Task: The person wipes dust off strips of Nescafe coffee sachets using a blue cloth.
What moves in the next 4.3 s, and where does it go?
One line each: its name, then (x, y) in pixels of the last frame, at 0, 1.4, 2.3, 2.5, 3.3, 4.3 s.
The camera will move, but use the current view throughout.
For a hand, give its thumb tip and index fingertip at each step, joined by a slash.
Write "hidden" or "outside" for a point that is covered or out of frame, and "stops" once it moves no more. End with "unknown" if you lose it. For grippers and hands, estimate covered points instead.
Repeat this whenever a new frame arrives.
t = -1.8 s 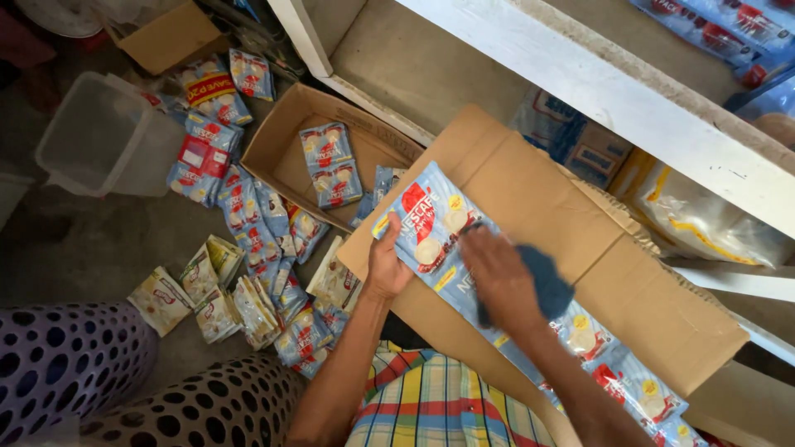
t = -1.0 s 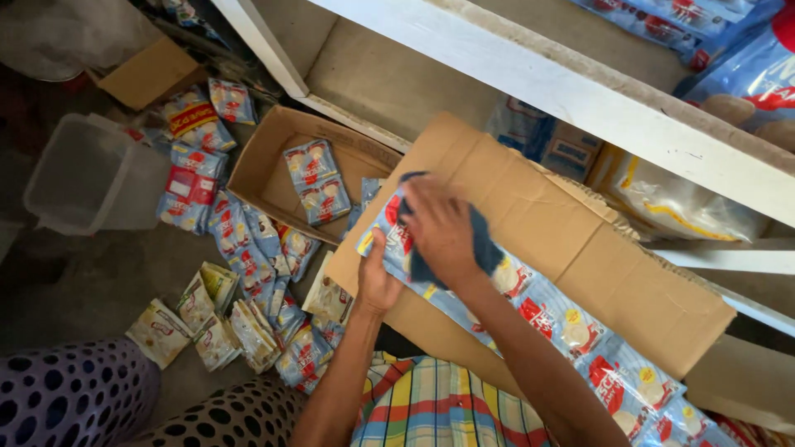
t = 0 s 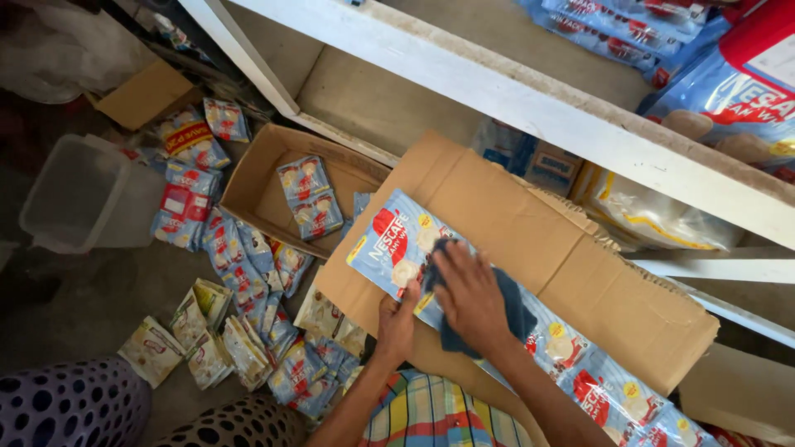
dark blue cloth: (494, 304) (532, 316) (516, 310) (550, 335) (493, 315) (513, 309)
long strip of blue Nescafe sachets: (522, 325) (520, 322) (512, 312) (518, 305) (513, 311) (499, 311)
left hand: (413, 285)/(421, 279) (385, 261)/(425, 242) (375, 237)/(411, 223) (375, 227)/(406, 213) (408, 288)/(424, 278) (400, 272)/(426, 261)
right hand: (435, 292)/(435, 258) (484, 289)/(489, 259) (470, 293)/(471, 261) (491, 313)/(494, 282) (436, 293)/(438, 262) (453, 273)/(463, 242)

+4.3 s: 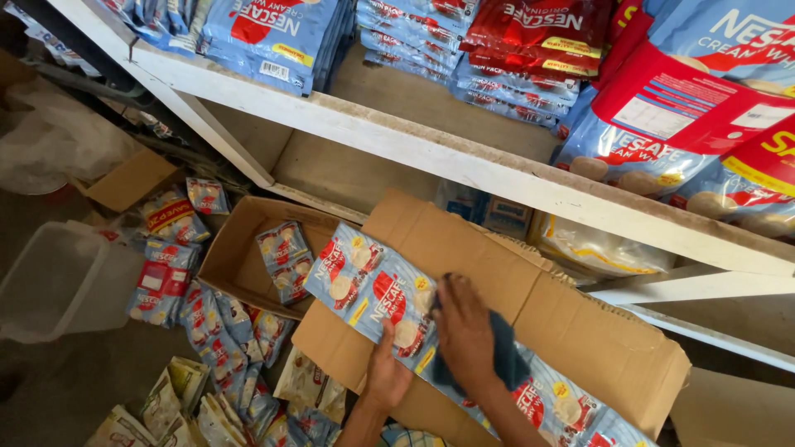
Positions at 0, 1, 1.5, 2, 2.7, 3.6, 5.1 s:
dark blue cloth: (493, 350) (499, 414) (559, 439) (502, 355) (531, 397) (507, 365) (533, 407)
long strip of blue Nescafe sachets: (482, 354) (498, 365) (514, 376) (513, 369) (524, 367) (520, 373) (521, 358)
left hand: (385, 321)/(411, 308) (387, 314)/(416, 305) (397, 319)/(412, 304) (411, 330)/(413, 312) (381, 301)/(398, 286) (395, 318)/(415, 304) (378, 312)/(402, 296)
right hand: (434, 318)/(442, 288) (441, 392)/(437, 360) (492, 405)/(495, 373) (451, 323)/(459, 295) (470, 383)/(465, 352) (448, 334)/(455, 303) (470, 382)/(472, 349)

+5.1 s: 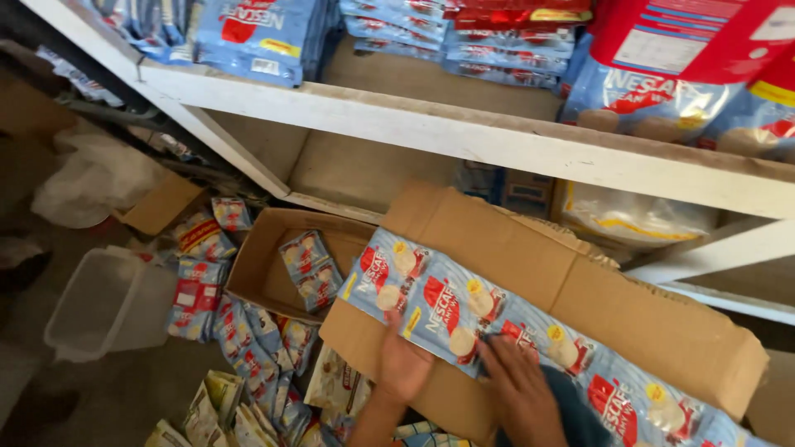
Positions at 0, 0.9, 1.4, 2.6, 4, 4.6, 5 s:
dark blue cloth: (556, 400) (484, 355) (554, 383) (506, 340) (503, 375) (521, 391) (514, 337)
long strip of blue Nescafe sachets: (540, 348) (532, 345) (538, 350) (526, 340) (527, 353) (520, 346) (522, 356)
left hand: (387, 310)/(411, 293) (398, 315)/(424, 300) (404, 316)/(424, 299) (404, 318)/(430, 301) (417, 321)/(440, 308) (409, 318)/(427, 303) (414, 324)/(433, 308)
right hand: (488, 376)/(485, 341) (425, 328)/(423, 296) (483, 351)/(482, 317) (444, 318)/(440, 287) (453, 347)/(454, 314) (465, 366)/(460, 333) (454, 304)/(459, 275)

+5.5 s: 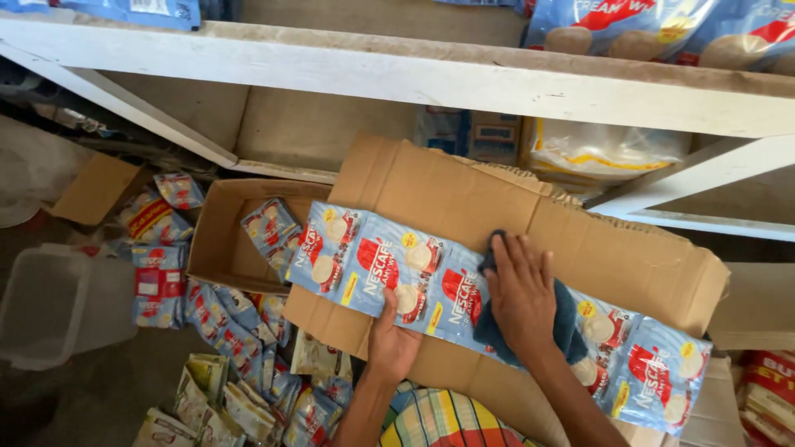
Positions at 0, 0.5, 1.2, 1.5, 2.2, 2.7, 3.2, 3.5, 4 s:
dark blue cloth: (543, 310) (538, 343) (517, 300) (475, 321) (500, 358) (477, 331) (529, 348) (604, 367) (527, 323)
left hand: (387, 293)/(408, 275) (366, 281)/(390, 267) (399, 295)/(401, 271) (394, 293)/(397, 273) (398, 297)/(428, 285) (389, 292)/(420, 274) (390, 295)/(420, 279) (363, 280)/(387, 264) (411, 301)/(437, 285)
right hand: (477, 280)/(483, 245) (467, 321)/(465, 287) (461, 268)/(465, 237) (422, 292)/(422, 261) (442, 330)/(442, 300) (418, 305)/(415, 273) (467, 321)/(462, 288) (530, 340)/(525, 303) (459, 303)/(454, 270)

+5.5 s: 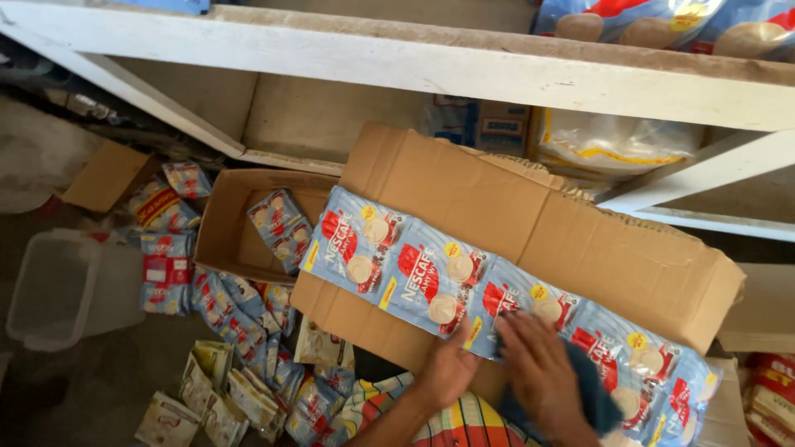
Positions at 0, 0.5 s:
dark blue cloth: (571, 385) (593, 381)
left hand: (450, 317)/(470, 299) (408, 297)/(419, 279)
right hand: (508, 346)/(508, 316) (528, 343)/(533, 313)

